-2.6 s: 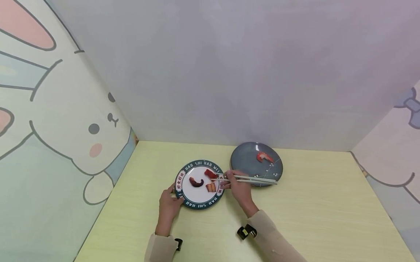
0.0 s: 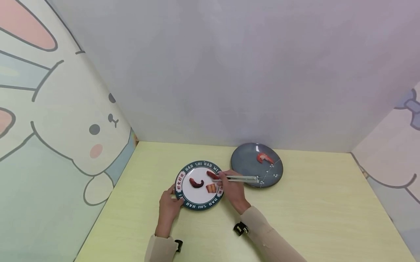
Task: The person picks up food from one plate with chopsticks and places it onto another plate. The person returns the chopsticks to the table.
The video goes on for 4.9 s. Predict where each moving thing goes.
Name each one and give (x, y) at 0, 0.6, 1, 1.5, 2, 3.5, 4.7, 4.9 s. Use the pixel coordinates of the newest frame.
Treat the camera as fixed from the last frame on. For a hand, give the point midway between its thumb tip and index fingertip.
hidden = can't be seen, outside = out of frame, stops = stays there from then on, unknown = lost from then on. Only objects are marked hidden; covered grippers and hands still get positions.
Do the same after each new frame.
pair of pale chopsticks: (236, 179) (238, 178) (240, 179) (244, 179) (248, 179) (275, 174) (279, 170) (278, 170)
dark red meat slice: (213, 175) (213, 175) (214, 176) (215, 175) (218, 174) (243, 164) (250, 161) (250, 161)
right hand: (218, 176) (222, 175) (222, 176) (226, 176) (229, 174) (257, 165) (263, 161) (263, 161)

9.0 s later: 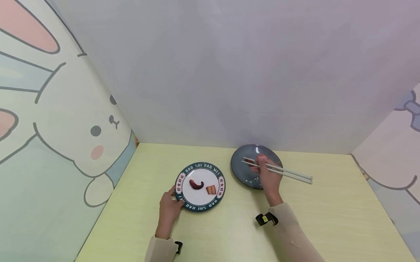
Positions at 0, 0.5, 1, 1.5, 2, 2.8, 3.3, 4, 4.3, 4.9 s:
pair of pale chopsticks: (278, 170) (275, 171) (271, 173) (266, 177) (263, 182) (256, 189) (254, 192) (251, 197) (247, 198) (240, 198)
right hand: (260, 160) (256, 160) (252, 164) (247, 168) (242, 174) (233, 183) (232, 187) (229, 191) (227, 193) (222, 192)

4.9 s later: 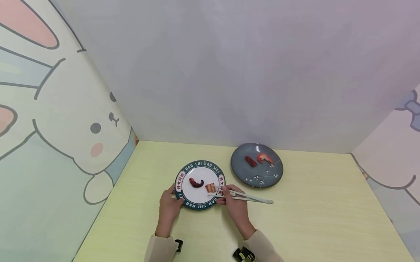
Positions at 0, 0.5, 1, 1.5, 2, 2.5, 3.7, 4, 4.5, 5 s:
pair of pale chopsticks: (240, 196) (239, 197) (232, 195) (231, 194) (230, 193) (233, 193) (241, 191) (243, 191) (247, 189) (250, 188)
striped pork belly piece: (211, 188) (209, 188) (205, 190) (204, 190) (205, 190) (206, 191) (211, 186) (212, 186) (215, 183) (218, 181)
right hand: (222, 190) (221, 191) (214, 191) (212, 190) (212, 189) (215, 189) (223, 185) (225, 184) (229, 182) (233, 180)

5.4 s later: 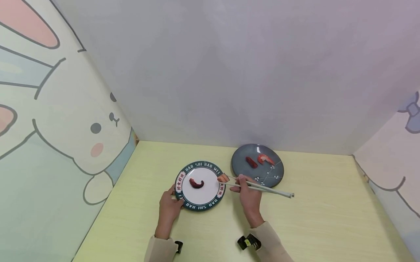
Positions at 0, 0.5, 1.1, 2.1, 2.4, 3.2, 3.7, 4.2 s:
pair of pale chopsticks: (256, 188) (268, 185) (281, 186) (291, 186) (295, 186) (303, 186) stops
striped pork belly piece: (223, 178) (234, 174) (246, 171) (256, 170) (260, 169) (267, 167) (269, 168) (271, 170)
right hand: (240, 178) (252, 175) (265, 173) (276, 173) (280, 172) (287, 172) stops

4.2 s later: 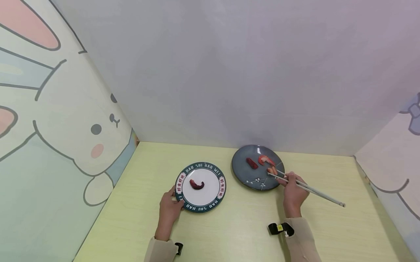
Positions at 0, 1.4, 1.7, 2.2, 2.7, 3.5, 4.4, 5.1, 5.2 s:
pair of pale chopsticks: (306, 188) (305, 187) (304, 187) (306, 188) (305, 188) (301, 186) (292, 185) (286, 186) (285, 186)
right hand: (291, 174) (291, 174) (290, 174) (291, 174) (290, 173) (285, 172) (274, 169) (269, 171) (267, 171)

